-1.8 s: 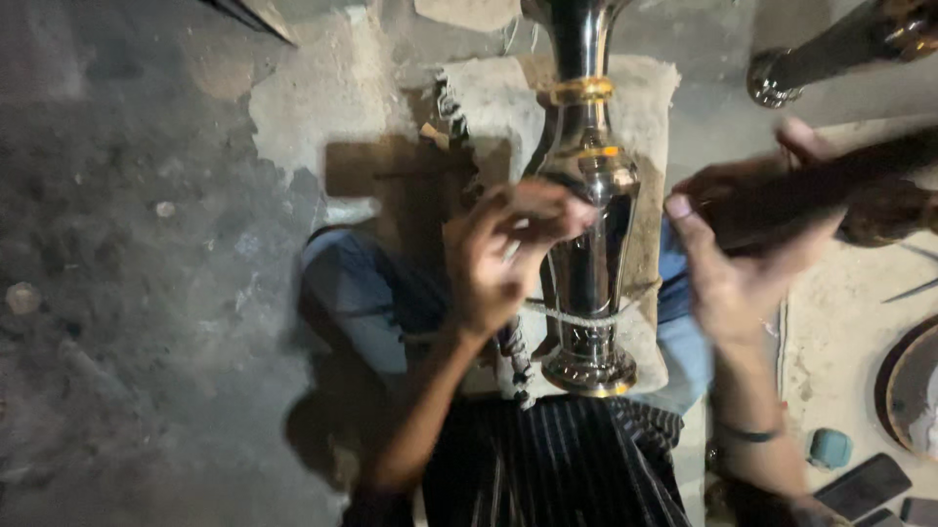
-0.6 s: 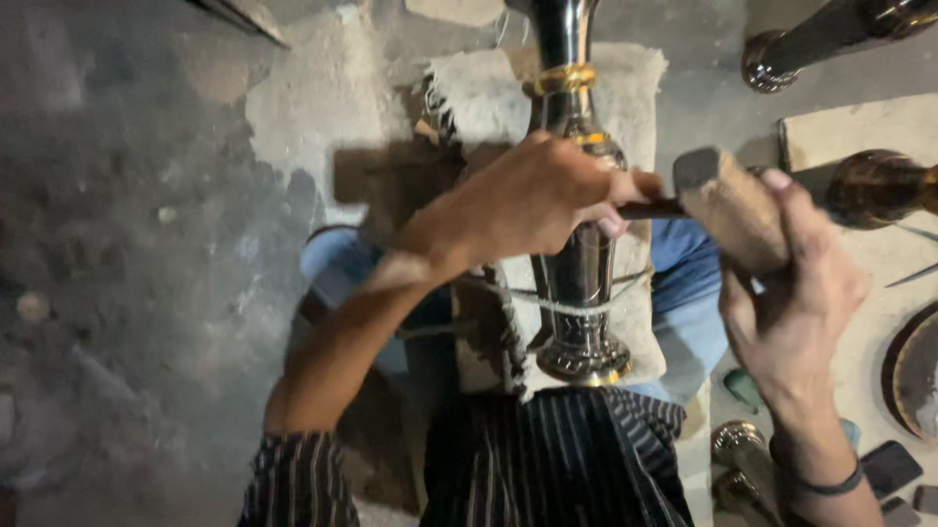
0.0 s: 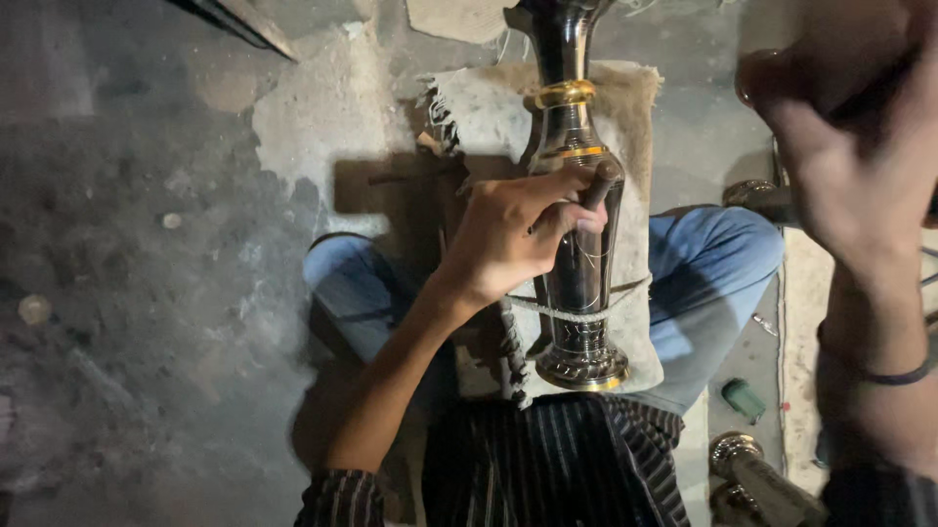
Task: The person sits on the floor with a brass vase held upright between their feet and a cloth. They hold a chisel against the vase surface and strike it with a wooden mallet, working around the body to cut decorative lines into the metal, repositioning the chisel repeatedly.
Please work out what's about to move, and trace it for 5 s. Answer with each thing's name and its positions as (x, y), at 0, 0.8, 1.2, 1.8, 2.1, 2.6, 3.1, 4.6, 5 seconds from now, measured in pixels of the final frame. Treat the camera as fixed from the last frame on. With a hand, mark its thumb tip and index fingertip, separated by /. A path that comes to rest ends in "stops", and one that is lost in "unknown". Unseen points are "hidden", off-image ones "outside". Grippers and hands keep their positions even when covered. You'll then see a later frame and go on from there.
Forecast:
metal chisel: (598, 187) (626, 230) (634, 241) (639, 217) (611, 223) (592, 218) (564, 214) (576, 213) (588, 201)
wooden mallet stick: (865, 81) (751, 229) (773, 255) (870, 209) (698, 187) (669, 164) (647, 67) (802, 128) (828, 148)
left hand: (577, 210)/(601, 188) (593, 236)/(641, 209) (602, 231)/(657, 223) (600, 229)/(629, 197) (593, 235)/(607, 208) (578, 226)/(598, 221) (569, 224)/(572, 219) (582, 226)/(583, 217) (576, 217)/(592, 208)
right hand: (746, 97)/(811, 23) (798, 237)/(817, 224) (807, 284)/(838, 245) (794, 229)/(818, 212) (764, 231)/(790, 138) (742, 190)/(714, 96) (682, 133)/(676, 81) (699, 183)/(758, 135) (779, 190)/(754, 114)

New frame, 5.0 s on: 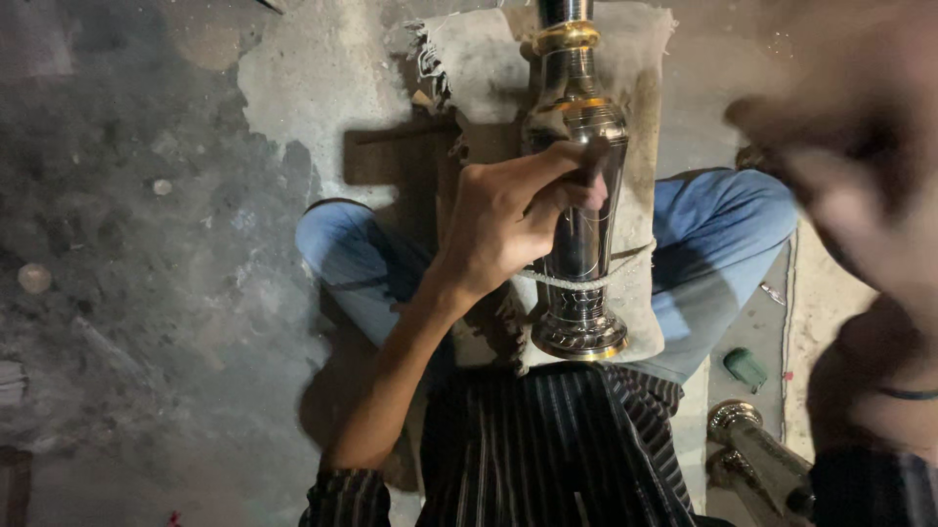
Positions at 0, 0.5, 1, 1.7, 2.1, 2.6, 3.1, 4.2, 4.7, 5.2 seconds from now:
metal chisel: (591, 164) (639, 191) (639, 200) (557, 196) (525, 202) (469, 182) (581, 175) (616, 188) (646, 212) (660, 244)
wooden mallet stick: (857, 102) (739, 161) (766, 171) (591, 140) (500, 165) (798, 131) (863, 103) (689, 145) (755, 197) (797, 269)
left hand: (578, 181)/(595, 171) (605, 209)/(633, 180) (604, 211)/(654, 177) (565, 201)/(575, 193) (542, 214)/(552, 213) (502, 202)/(487, 189) (592, 198)/(592, 180) (608, 214)/(622, 168) (621, 220)/(661, 195) (613, 214)/(688, 225)
right hand: (798, 150)/(778, 64) (770, 208)/(825, 94) (799, 225)/(839, 149) (675, 108)/(566, 45) (604, 134)/(532, 91) (717, 155)/(736, 94) (757, 157)/(800, 115) (756, 170)/(752, 116) (759, 238)/(785, 167) (737, 266)/(821, 245)

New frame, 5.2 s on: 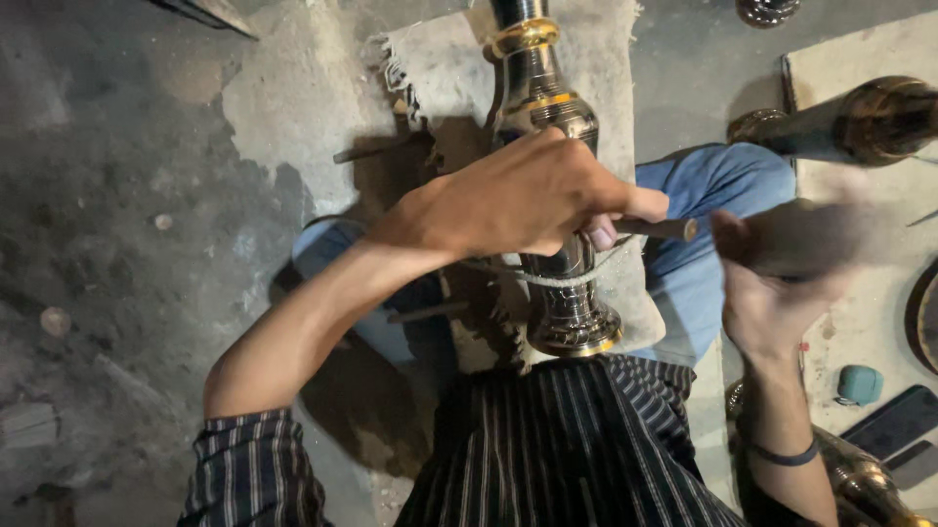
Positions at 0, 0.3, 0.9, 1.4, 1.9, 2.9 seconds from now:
metal chisel: (651, 228) (647, 230) (642, 187) (578, 185) (545, 196) (433, 221)
wooden mallet stick: (799, 239) (743, 240) (792, 141) (636, 128) (562, 143) (739, 138)
left hand: (601, 203)/(677, 206) (587, 206)/(672, 203) (606, 213)/(635, 179) (574, 208)/(587, 176) (546, 207)/(556, 194) (459, 223)/(430, 212)
right hand: (737, 242)/(822, 211) (722, 245)/(797, 199) (756, 179)/(772, 126) (748, 163)/(654, 75) (708, 117)/(615, 87) (705, 176)/(721, 114)

